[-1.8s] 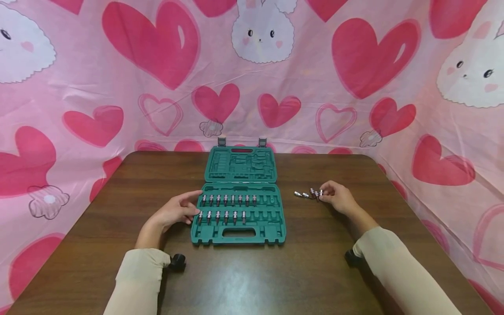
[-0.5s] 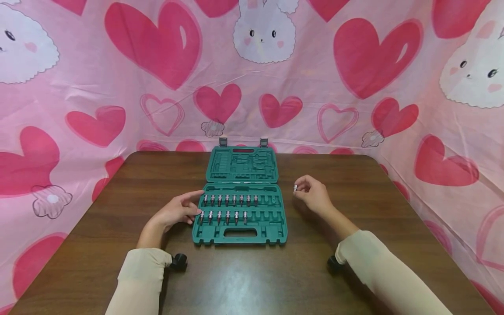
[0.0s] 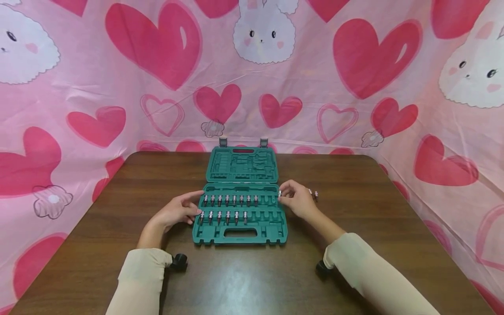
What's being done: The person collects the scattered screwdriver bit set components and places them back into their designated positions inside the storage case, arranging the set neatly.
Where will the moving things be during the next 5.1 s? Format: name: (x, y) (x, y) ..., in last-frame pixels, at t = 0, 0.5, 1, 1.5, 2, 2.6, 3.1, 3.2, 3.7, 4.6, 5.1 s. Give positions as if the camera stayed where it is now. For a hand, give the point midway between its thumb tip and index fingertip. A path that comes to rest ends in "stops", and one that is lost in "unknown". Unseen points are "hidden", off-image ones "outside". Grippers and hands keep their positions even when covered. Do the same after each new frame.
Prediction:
chrome screwdriver bit socket: (280, 194) (267, 201) (258, 208) (254, 212) stops
right hand: (280, 196) (267, 204) (257, 210) (253, 214) (253, 215) (253, 212) (253, 214) (252, 214) (253, 214) (253, 212) (259, 206)

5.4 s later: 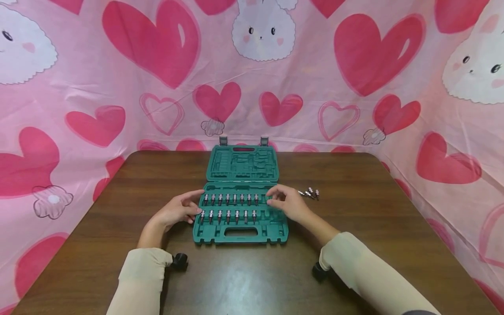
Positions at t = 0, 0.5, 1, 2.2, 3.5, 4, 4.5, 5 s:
chrome screwdriver bit socket: (317, 193) hidden hidden (317, 193) (319, 192) (314, 185) (298, 183) (281, 185)
right hand: (268, 200) (284, 195) (298, 192) (317, 194) (319, 194) (313, 187) (298, 184) (280, 187)

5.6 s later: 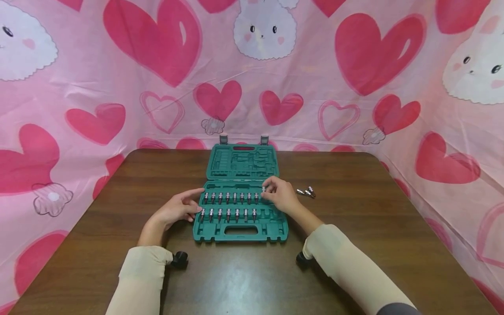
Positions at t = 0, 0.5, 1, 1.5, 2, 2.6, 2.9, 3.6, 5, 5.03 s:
right hand: (262, 192) (262, 195) (262, 195) (262, 194) (263, 195) (263, 194) (265, 192) (282, 189) (308, 190) (308, 190)

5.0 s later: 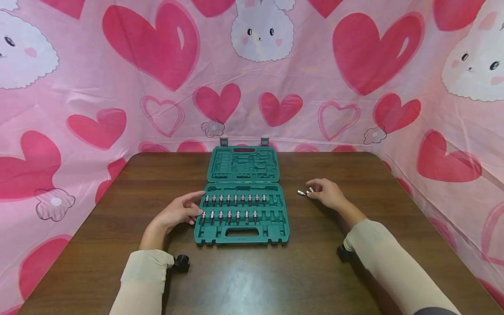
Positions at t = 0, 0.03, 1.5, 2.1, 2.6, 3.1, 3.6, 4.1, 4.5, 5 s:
chrome screwdriver bit socket: (312, 190) (312, 190) (313, 191) (314, 191) (315, 190) (307, 186) (296, 189) (284, 193) (277, 195) (271, 196)
right hand: (308, 190) (309, 191) (314, 194) (315, 194) (315, 193) (307, 189) (295, 191) (282, 195) (274, 197) (269, 199)

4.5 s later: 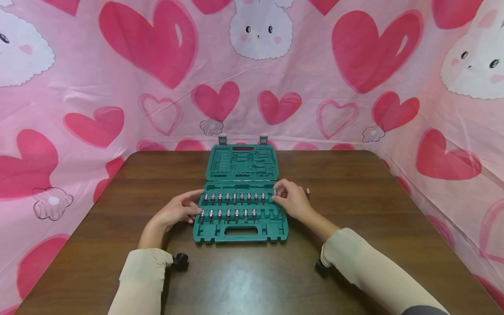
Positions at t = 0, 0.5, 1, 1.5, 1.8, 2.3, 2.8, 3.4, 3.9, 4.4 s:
right hand: (273, 195) (268, 197) (269, 196) (269, 194) (270, 193) (271, 193) (271, 193) (276, 191) (292, 190) (303, 190)

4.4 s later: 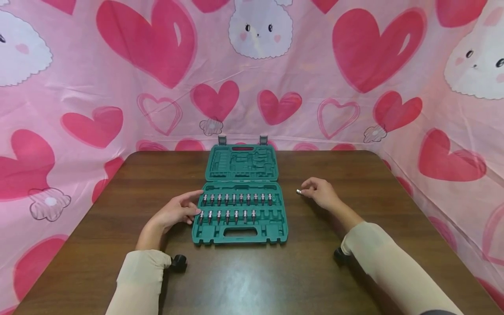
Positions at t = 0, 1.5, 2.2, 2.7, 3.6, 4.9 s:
chrome screwdriver bit socket: hidden (308, 192) (308, 191) (298, 190) (275, 199) (262, 210)
right hand: (303, 190) (309, 195) (308, 194) (298, 192) (274, 202) (260, 213)

